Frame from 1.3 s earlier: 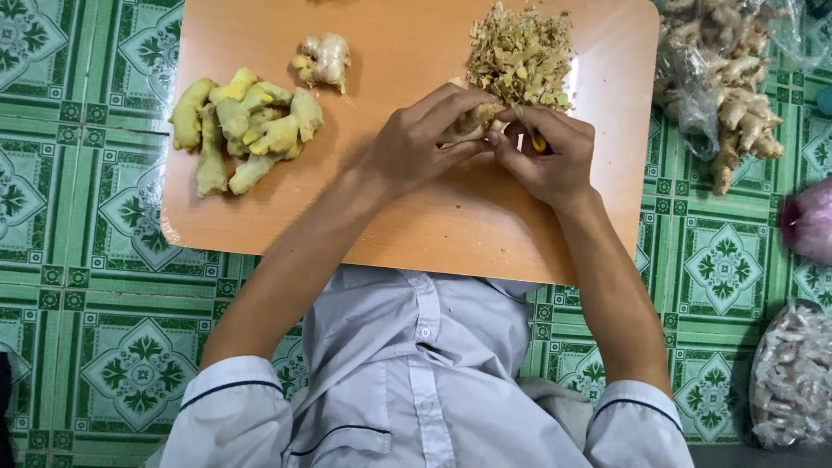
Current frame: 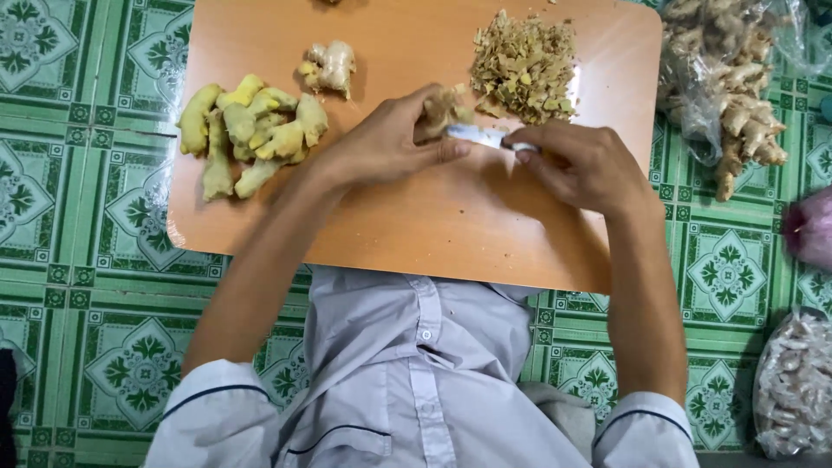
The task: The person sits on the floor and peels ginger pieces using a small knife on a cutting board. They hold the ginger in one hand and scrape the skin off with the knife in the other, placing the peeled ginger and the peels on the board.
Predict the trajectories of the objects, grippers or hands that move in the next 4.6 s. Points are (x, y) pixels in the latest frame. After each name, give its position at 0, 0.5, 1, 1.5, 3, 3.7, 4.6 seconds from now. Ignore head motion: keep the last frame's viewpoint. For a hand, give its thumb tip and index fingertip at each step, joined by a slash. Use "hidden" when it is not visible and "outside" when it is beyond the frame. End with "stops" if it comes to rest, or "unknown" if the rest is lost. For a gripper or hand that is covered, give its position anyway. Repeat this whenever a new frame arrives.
partly peeled branched ginger piece: (441, 113) (433, 156) (434, 163) (436, 178) (433, 184) (453, 134) (434, 101)
small knife with yellow handle: (504, 140) (499, 183) (495, 187) (499, 198) (491, 198) (490, 121) (495, 112)
left hand: (465, 151)/(445, 128) (453, 201)/(430, 176) (448, 194)/(424, 190) (449, 208)/(441, 183) (455, 188)/(445, 169) (431, 133)/(456, 105) (443, 136)/(428, 48)
right hand: (526, 153)/(514, 141) (511, 189)/(505, 183) (507, 192)/(502, 187) (508, 198)/(517, 203) (509, 198)/(512, 213) (474, 122)/(480, 117) (508, 119)/(490, 89)

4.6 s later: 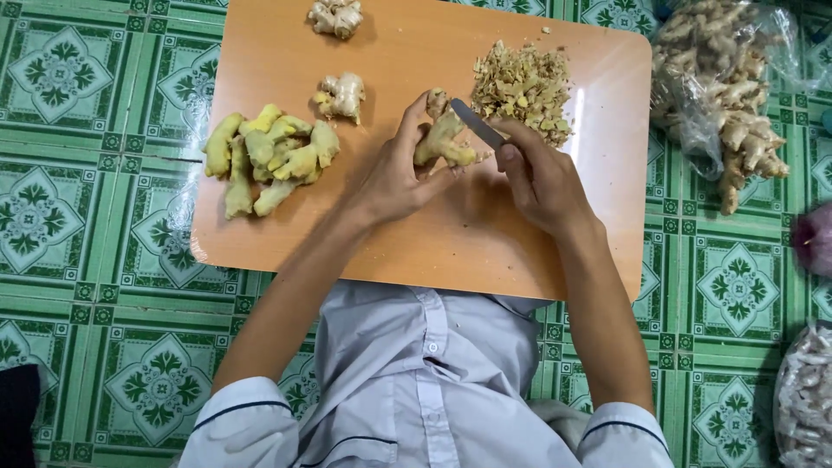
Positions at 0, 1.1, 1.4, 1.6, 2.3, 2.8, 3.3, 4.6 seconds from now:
partly peeled branched ginger piece: (443, 135) (452, 137) (453, 138) (455, 138) (454, 140) (455, 139) (455, 142) (454, 152)
left hand: (452, 166)/(436, 89) (470, 171)/(448, 99) (471, 165)/(452, 102) (463, 151)/(454, 102) (437, 127)/(455, 108) (438, 128)/(454, 106) (436, 129)/(453, 108) (439, 135)/(457, 113)
right hand: (513, 148)/(495, 123) (495, 160)/(485, 116) (463, 163)/(483, 116) (467, 159)/(483, 118) (465, 161)/(477, 124) (464, 161)/(480, 121) (462, 161)/(476, 125) (459, 172)/(468, 137)

